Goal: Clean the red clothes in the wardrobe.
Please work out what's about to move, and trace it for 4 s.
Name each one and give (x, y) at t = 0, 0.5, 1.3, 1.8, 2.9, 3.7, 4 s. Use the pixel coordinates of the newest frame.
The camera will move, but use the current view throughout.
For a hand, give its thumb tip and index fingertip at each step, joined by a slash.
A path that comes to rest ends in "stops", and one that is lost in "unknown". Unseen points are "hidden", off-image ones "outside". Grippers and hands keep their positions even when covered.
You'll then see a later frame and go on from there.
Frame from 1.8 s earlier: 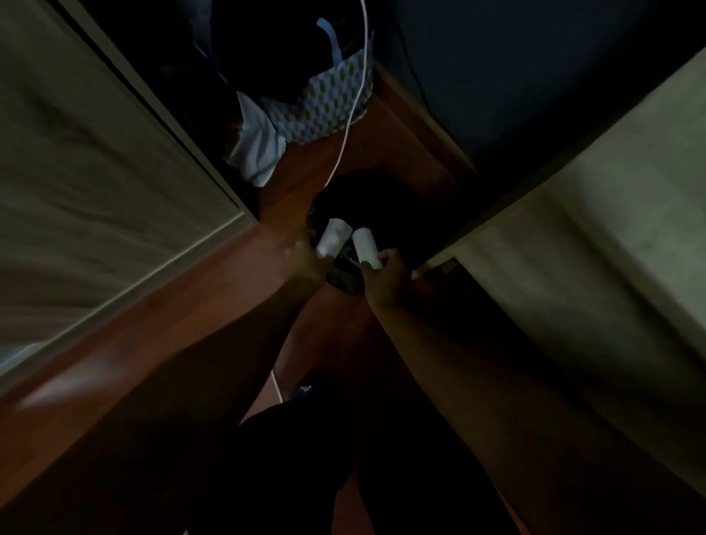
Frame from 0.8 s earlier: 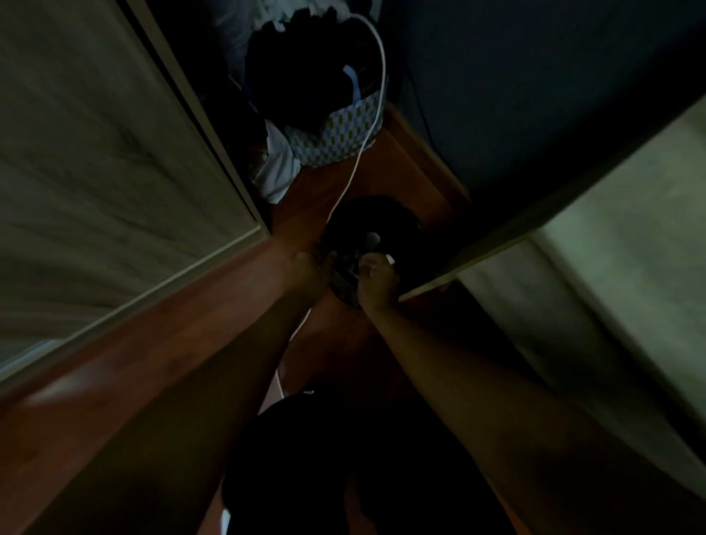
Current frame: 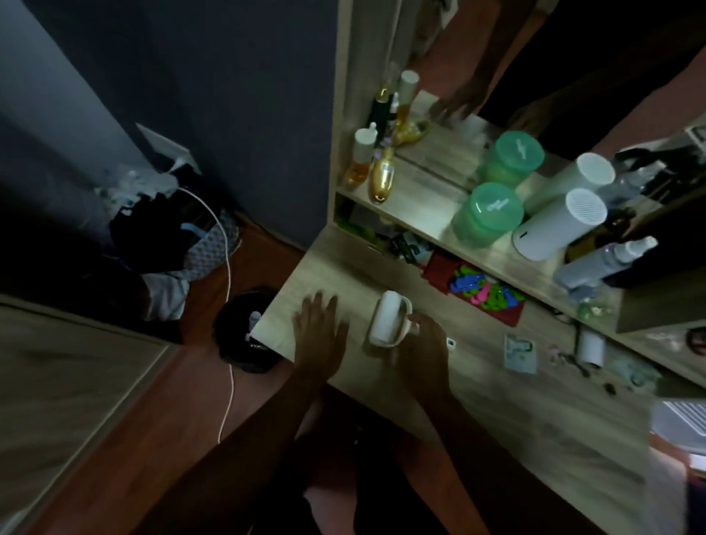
white lint roller: (397, 321) (388, 313) outside outside outside hidden hidden
wooden sliding wardrobe door: (61, 386) (61, 386) (61, 386) outside hidden hidden hidden
left hand: (345, 318)/(333, 299) (340, 320)/(319, 303) outside outside outside outside outside
right hand: (404, 334)/(406, 326) (389, 334)/(396, 336) outside outside outside outside outside

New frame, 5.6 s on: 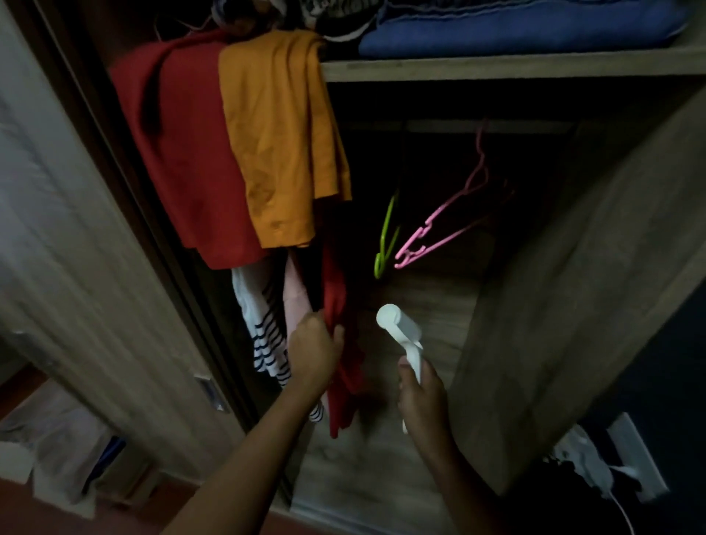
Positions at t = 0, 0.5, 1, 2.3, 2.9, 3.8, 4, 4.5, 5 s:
white lint roller: (404, 335) (317, 280) (282, 359) (274, 374) (293, 363) (263, 351) (239, 291) (249, 336) (260, 428)
red short-sleeved shirt: (340, 336) (303, 346) (295, 337) (260, 339) (263, 337) (256, 331) (249, 340) (253, 349) (251, 340)
left hand: (340, 323)/(327, 318) (235, 342)/(243, 345) (186, 345)/(196, 346) (121, 329)/(130, 323) (122, 327)/(127, 322) (119, 328)/(125, 320) (127, 331)/(134, 324) (114, 324)/(122, 319) (91, 311)/(100, 305)
right hand: (402, 359)/(398, 359) (323, 305)/(316, 306) (297, 381)/(300, 389) (291, 392)/(288, 396) (309, 378)/(311, 396) (283, 371)/(284, 381) (265, 321)/(267, 335) (270, 361)/(269, 370) (279, 439)/(280, 444)

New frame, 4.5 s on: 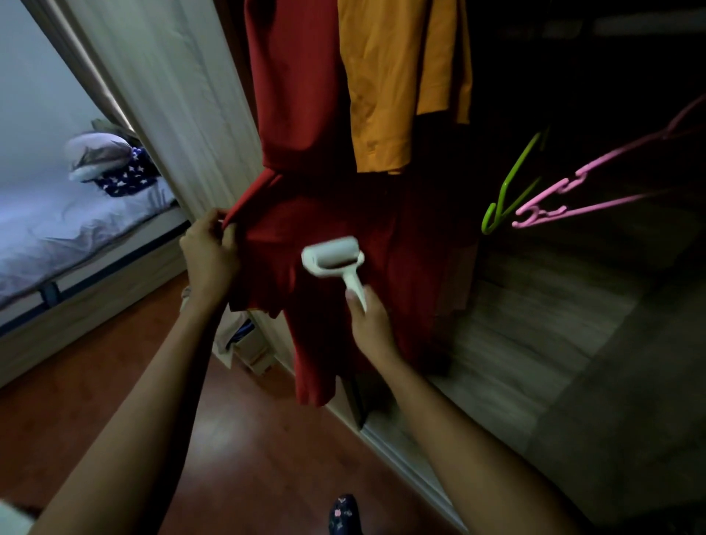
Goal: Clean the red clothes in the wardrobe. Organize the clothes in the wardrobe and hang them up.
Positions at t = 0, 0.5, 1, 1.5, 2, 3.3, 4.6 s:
white lint roller: (338, 264) (334, 350) (403, 237) (355, 246) (366, 296) hidden hidden
red short-sleeved shirt: (336, 276) (335, 266) (334, 266) (337, 273) (384, 265) hidden hidden
left hand: (231, 220)/(239, 219) (214, 205)/(222, 202) (227, 214)/(235, 212) (237, 227)/(245, 225) (308, 254)/(311, 263) outside unknown
right hand: (350, 292)/(349, 301) (348, 366)/(348, 370) (404, 263)/(399, 268) (364, 271)/(360, 278) (374, 319)/(372, 327) unknown

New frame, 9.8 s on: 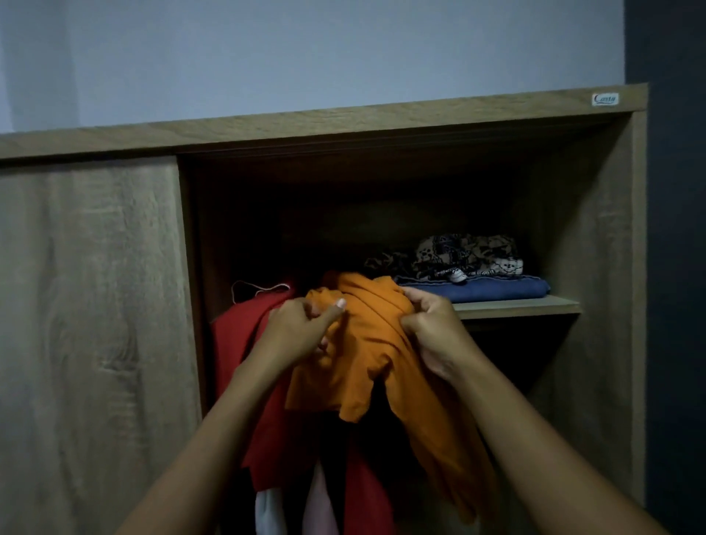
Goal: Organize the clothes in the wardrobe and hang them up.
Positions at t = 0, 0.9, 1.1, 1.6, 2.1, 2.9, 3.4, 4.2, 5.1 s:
orange T-shirt: (386, 364) (373, 435) (394, 455) (402, 467) (336, 495) (371, 504) (360, 523) (324, 520) outside
green plastic hanger: (411, 423) (411, 423) (411, 423) (411, 423) (411, 423) (411, 423) (411, 423) (379, 407) (381, 410)
left hand: (342, 300)/(321, 317) (325, 349)/(337, 330) (338, 353)/(352, 324) (354, 368)/(331, 386) (344, 331)/(354, 336) (314, 371)/(320, 368) (346, 382)/(348, 396) (330, 381)/(331, 394) (331, 389)/(333, 400)
right hand: (398, 332)/(382, 292) (397, 352)/(385, 357) (395, 355)/(391, 375) (405, 368)/(389, 363) (382, 406)/(394, 437) (411, 380)/(406, 381) (387, 426)/(396, 437) (379, 380)/(387, 379) (374, 381)/(376, 385)

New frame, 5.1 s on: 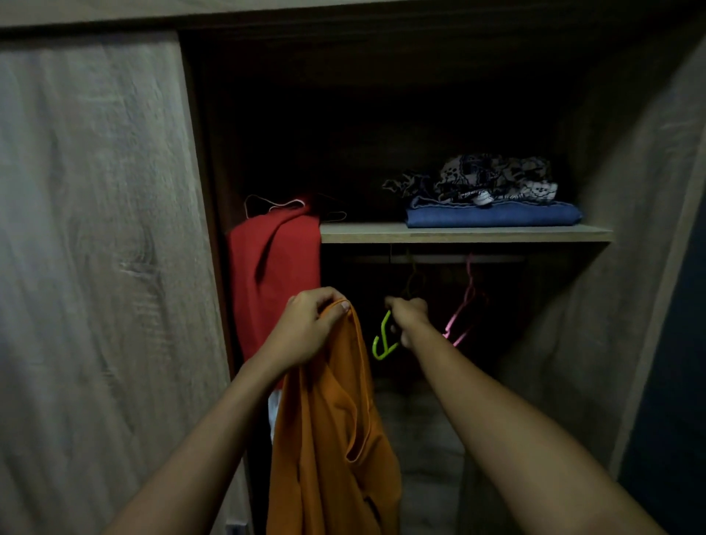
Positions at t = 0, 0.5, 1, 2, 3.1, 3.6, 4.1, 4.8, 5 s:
orange T-shirt: (331, 430) (343, 469) outside outside outside outside outside (546, 482) (466, 450)
green plastic hanger: (390, 329) (423, 366) (505, 413) outside outside outside (564, 413) (470, 360) (427, 343)
left hand: (346, 301)/(348, 312) (358, 320)/(363, 332) (413, 362)/(413, 377) (654, 370)/(665, 412) (593, 358)/(590, 377) (552, 420)/(531, 452) (475, 416)/(433, 415) (386, 282)/(385, 269) (357, 239)/(344, 216)
right hand: (385, 302)/(387, 306) (427, 360)/(429, 371) (545, 493)/(544, 481) outside (688, 438)/(701, 468) outside outside (535, 338)/(536, 355) (462, 356)/(451, 380)

